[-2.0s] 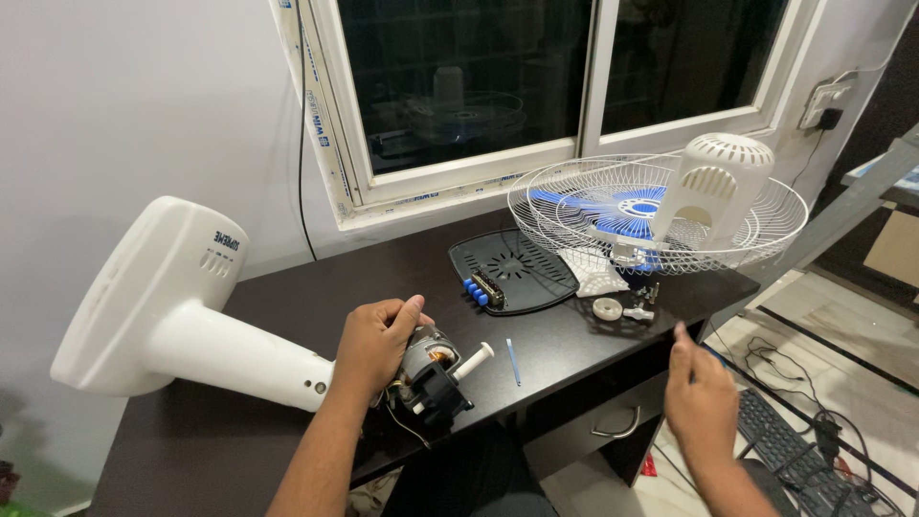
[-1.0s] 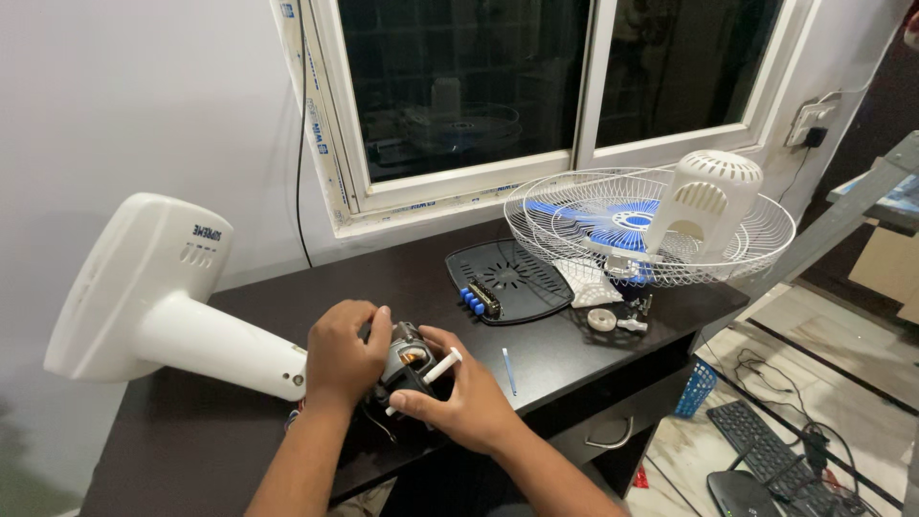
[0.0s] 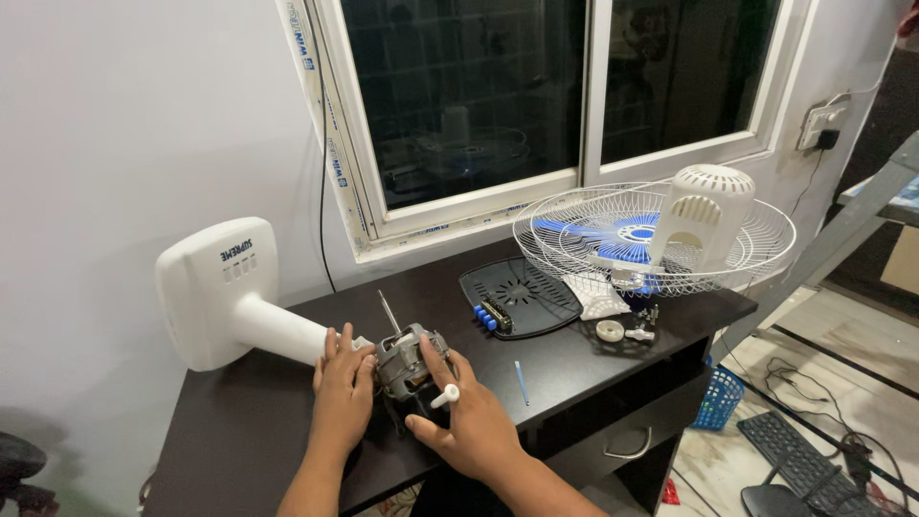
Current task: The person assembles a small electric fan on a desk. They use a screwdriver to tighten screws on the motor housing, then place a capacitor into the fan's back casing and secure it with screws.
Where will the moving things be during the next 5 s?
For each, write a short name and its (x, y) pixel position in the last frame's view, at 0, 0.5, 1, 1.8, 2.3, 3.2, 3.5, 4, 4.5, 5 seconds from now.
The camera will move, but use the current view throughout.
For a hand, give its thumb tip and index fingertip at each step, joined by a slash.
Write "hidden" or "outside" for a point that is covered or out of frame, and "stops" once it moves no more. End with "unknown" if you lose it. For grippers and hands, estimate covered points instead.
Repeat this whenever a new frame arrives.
white fan stand with exposed motor: (292, 333) (324, 315) (364, 293) (402, 287) (400, 288) (421, 286) (423, 285) (436, 287) (426, 287) (426, 287)
left hand: (368, 358)/(377, 349) (356, 348)/(362, 326) (369, 350)/(383, 338) (370, 350)/(387, 345) (375, 352)/(391, 362) (365, 348)/(375, 382) (358, 347)/(371, 385) (351, 352)/(368, 367) (336, 360)/(343, 371) (358, 350)/(336, 338)
right hand: (410, 429)/(428, 336) (416, 429)/(412, 346) (424, 424)/(395, 367) (427, 427)/(388, 373) (415, 428)/(445, 344) (414, 438)/(410, 349) (411, 434)/(423, 351) (410, 435)/(414, 359) (415, 432)/(416, 366) (409, 438)/(405, 373)

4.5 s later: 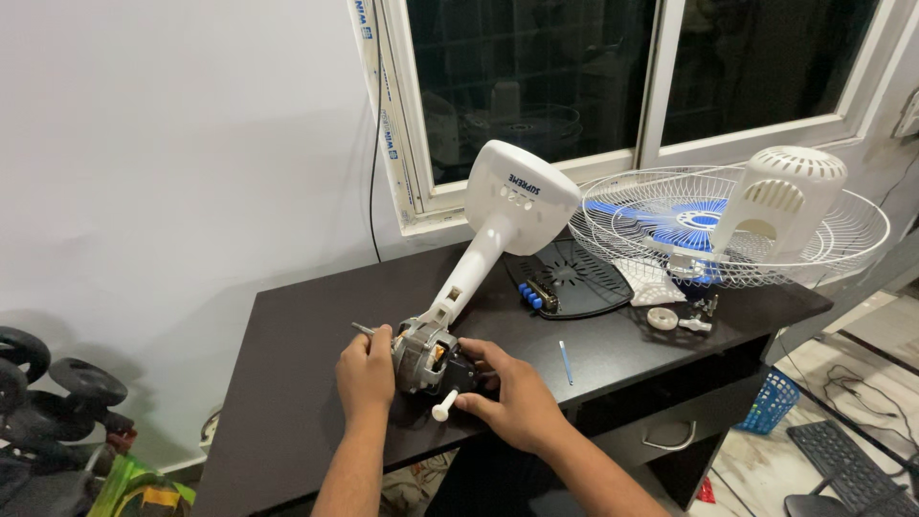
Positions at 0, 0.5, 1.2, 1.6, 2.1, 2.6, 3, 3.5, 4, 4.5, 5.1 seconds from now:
white fan stand with exposed motor: (475, 263) (476, 262) (489, 272) stops
small blue screwdriver: (566, 362) (566, 362) (566, 362) (566, 362) (558, 376) (471, 364) (445, 355) (446, 364) (442, 361) stops
left hand: (383, 328)/(389, 340) (406, 319)/(384, 306) (378, 336)/(369, 327) (378, 335)/(378, 324) (374, 337)/(394, 329) (393, 333)/(384, 330) (389, 338)/(385, 334) (389, 336)/(384, 331) (394, 338)/(387, 332) (392, 341)/(383, 335) (397, 342)/(404, 329)
right hand: (458, 404)/(462, 340) (452, 409)/(450, 346) (480, 438)/(478, 390) (566, 388)/(568, 355) (564, 403)/(562, 381) (492, 372)/(482, 359) (461, 359)/(454, 361) (460, 378)/(451, 372) (464, 362)/(449, 373) (463, 360)/(454, 372) (462, 361)/(456, 370)

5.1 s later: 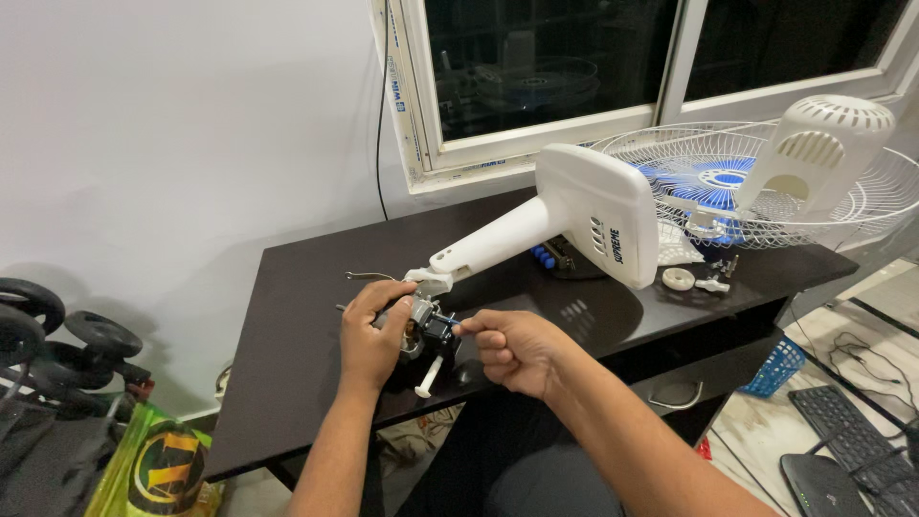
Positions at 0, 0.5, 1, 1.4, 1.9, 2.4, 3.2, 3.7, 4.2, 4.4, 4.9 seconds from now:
small blue screwdriver: (448, 322) (450, 324) (449, 318) (446, 319) (443, 321) (437, 339) stops
right hand: (472, 322)/(465, 330) (471, 319)/(460, 330) (462, 316)/(455, 332) (456, 321)/(454, 338) (456, 321)/(451, 339) (447, 338)/(441, 358) (454, 332)/(445, 353) (456, 333)/(448, 356) (457, 333)/(449, 357) (453, 342)/(450, 362) (453, 343)/(461, 346)

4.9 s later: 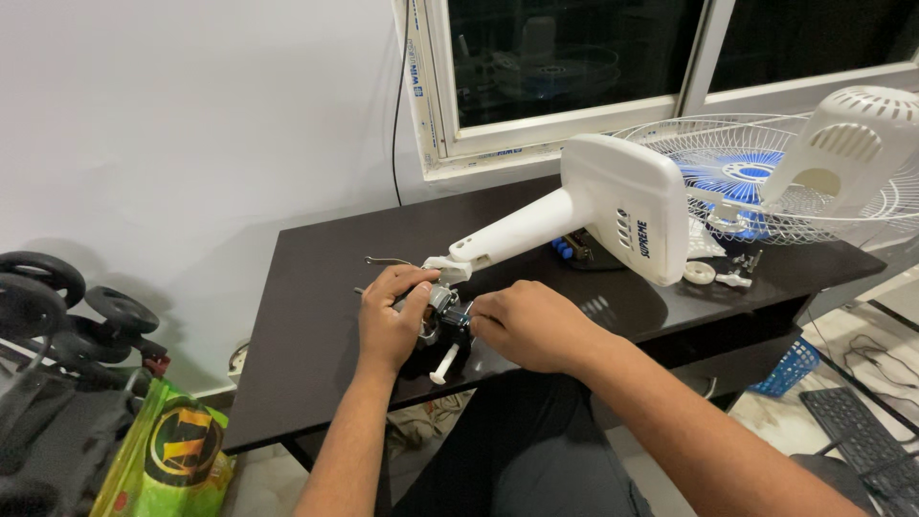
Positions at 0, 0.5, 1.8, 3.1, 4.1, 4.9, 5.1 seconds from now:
white fan stand with exposed motor: (523, 228) (523, 224) (523, 225) (486, 225) (470, 229) stops
small blue screwdriver: (464, 317) (465, 314) (474, 317) (520, 330) (526, 330) stops
left hand: (424, 286)/(437, 275) (424, 283)/(436, 273) (432, 283)/(438, 273) (478, 294)/(447, 286) (509, 320)/(507, 306) (503, 337)/(505, 313) (501, 337)/(499, 315)
right hand: (475, 327)/(482, 330) (476, 322)/(483, 328) (483, 321)/(490, 329) (526, 348)/(529, 352) (536, 347)/(539, 347) stops

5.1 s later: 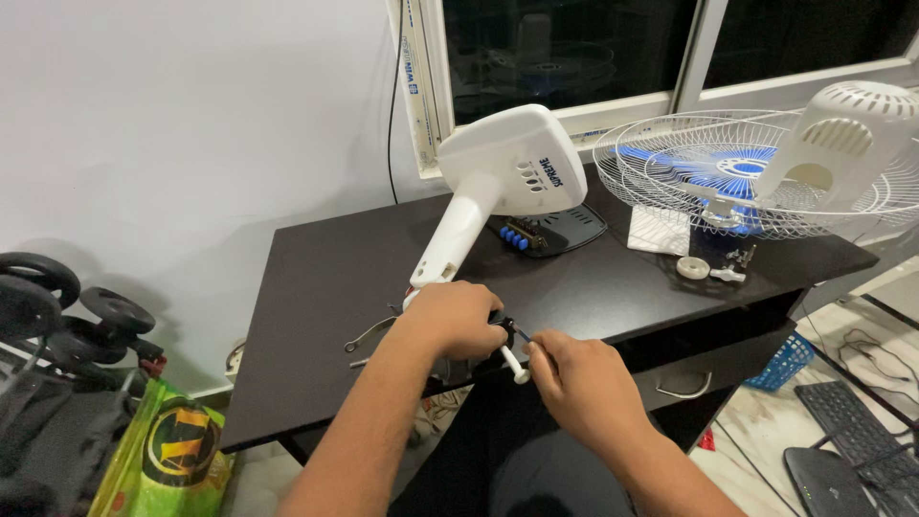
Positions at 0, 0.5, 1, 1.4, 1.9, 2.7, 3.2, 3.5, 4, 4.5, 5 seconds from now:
white fan stand with exposed motor: (459, 230) (459, 229) (447, 232) (442, 231) (441, 233) (440, 230) (442, 228) (441, 226) (438, 229) stops
left hand: (494, 338)/(493, 316) (496, 335)/(483, 334) (488, 334)/(479, 326) (484, 334)/(472, 331) (486, 335)/(472, 327) (488, 330)/(473, 326) (492, 331)/(475, 326) (489, 333)/(477, 324) (488, 332)/(474, 331) stops
right hand: (531, 350)/(534, 353) (531, 344)/(529, 355) (525, 343)/(536, 354) (524, 336)/(531, 349) (535, 356)/(539, 341) (526, 323)/(548, 337) (519, 326)/(528, 324) (530, 313)/(525, 324) (517, 325)/(528, 325) (531, 320)/(535, 337) (514, 318)/(524, 331)

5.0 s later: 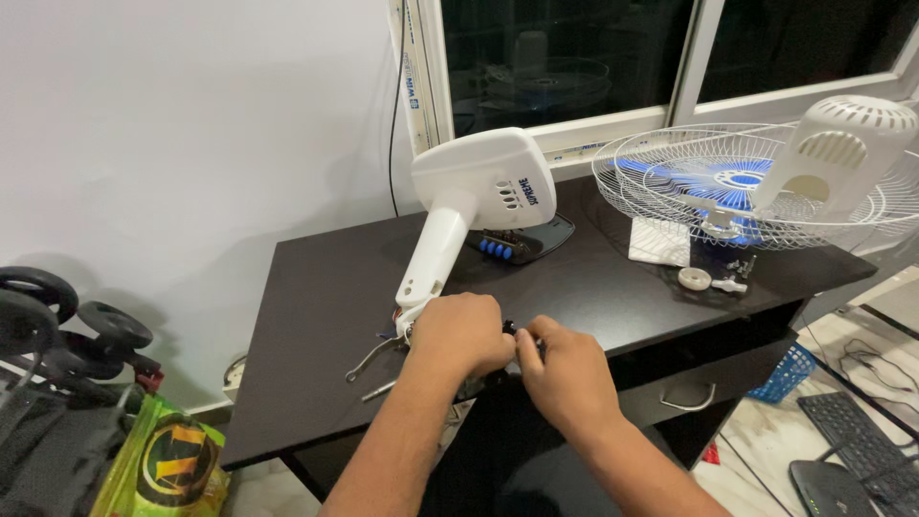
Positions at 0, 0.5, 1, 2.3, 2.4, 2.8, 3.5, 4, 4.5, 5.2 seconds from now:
left hand: (504, 344)/(479, 343) (500, 344)/(479, 345) (506, 332)/(481, 341) (499, 345)/(486, 331) (500, 343)/(488, 327) (501, 343)/(483, 334) stops
right hand: (521, 331)/(531, 343) (535, 330)/(531, 334) (537, 343)/(536, 324) (534, 345)/(532, 346) (533, 345)/(531, 344) (532, 339)/(539, 333) (543, 335)/(530, 349) (532, 330)/(537, 333) (533, 337)/(531, 324) (526, 327)/(532, 333)

